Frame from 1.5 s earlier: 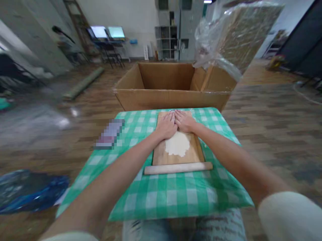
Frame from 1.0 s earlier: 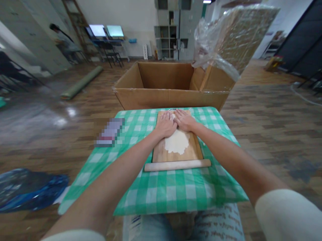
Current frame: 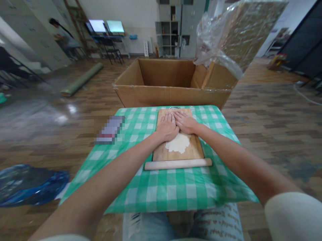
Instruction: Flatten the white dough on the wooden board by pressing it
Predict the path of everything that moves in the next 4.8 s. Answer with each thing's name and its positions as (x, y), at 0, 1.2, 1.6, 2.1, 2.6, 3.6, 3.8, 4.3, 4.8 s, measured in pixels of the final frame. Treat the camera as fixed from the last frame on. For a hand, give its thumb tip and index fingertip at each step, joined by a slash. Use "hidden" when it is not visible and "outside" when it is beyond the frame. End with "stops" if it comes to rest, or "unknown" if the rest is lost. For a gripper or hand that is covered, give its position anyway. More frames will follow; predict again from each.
left hand: (178, 125)/(172, 115) (179, 131)/(175, 119) (177, 128)/(173, 118) (178, 133)/(175, 122) (177, 132)/(173, 122) (178, 140)/(177, 127) (179, 140)/(176, 127) (180, 143)/(179, 129) (181, 144)/(177, 129)
right hand: (177, 124)/(173, 116) (177, 128)/(175, 118) (178, 128)/(177, 118) (178, 130)/(180, 120) (178, 135)/(174, 124) (178, 136)/(179, 125) (179, 137)/(182, 125) (179, 140)/(179, 127) (179, 143)/(177, 129)

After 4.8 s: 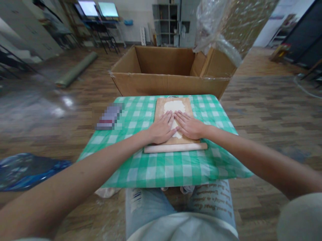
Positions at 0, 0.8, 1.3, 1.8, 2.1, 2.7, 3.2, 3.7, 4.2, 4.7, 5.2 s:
left hand: (177, 129)/(174, 116) (175, 154)/(176, 138) (175, 149)/(173, 141) (169, 142)/(169, 139) (175, 142)/(172, 142) (167, 138)/(168, 135) (168, 119)/(168, 120) (172, 109)/(171, 101) stops
right hand: (176, 129)/(174, 116) (184, 158)/(173, 138) (177, 154)/(169, 138) (172, 150)/(165, 135) (182, 150)/(173, 134) (182, 141)/(179, 133) (181, 119)/(180, 114) (174, 108)/(171, 101) stops

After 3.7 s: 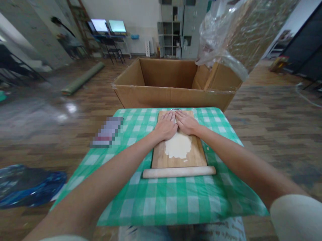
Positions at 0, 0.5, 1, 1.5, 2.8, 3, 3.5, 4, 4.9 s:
left hand: (176, 124)/(174, 115) (176, 122)/(174, 114) (175, 124)/(174, 115) (177, 124)/(175, 114) (176, 123)/(175, 114) (176, 124)/(173, 116) (176, 124)/(176, 115) (176, 125)/(174, 116) (179, 131)/(178, 119)
right hand: (177, 122)/(174, 115) (177, 122)/(174, 114) (176, 123)/(173, 115) (177, 124)/(174, 116) (175, 125)/(171, 118) (174, 123)/(173, 115) (173, 123)/(172, 117) (175, 126)/(173, 118) (176, 130)/(173, 122)

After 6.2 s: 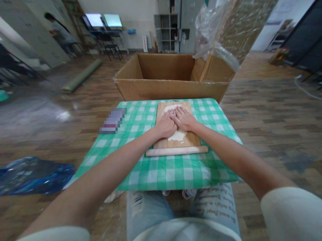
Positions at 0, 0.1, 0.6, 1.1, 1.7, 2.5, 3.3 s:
left hand: (177, 123)/(178, 112) (177, 123)/(176, 112) (175, 121)/(170, 112) (175, 126)/(174, 117) (174, 123)/(168, 114) (178, 132)/(177, 120) (179, 133)/(176, 121)
right hand: (172, 118)/(172, 112) (172, 120)/(172, 114) (176, 118)/(179, 109) (176, 123)/(174, 114) (175, 124)/(175, 114) (179, 126)/(179, 115) (179, 133)/(175, 120)

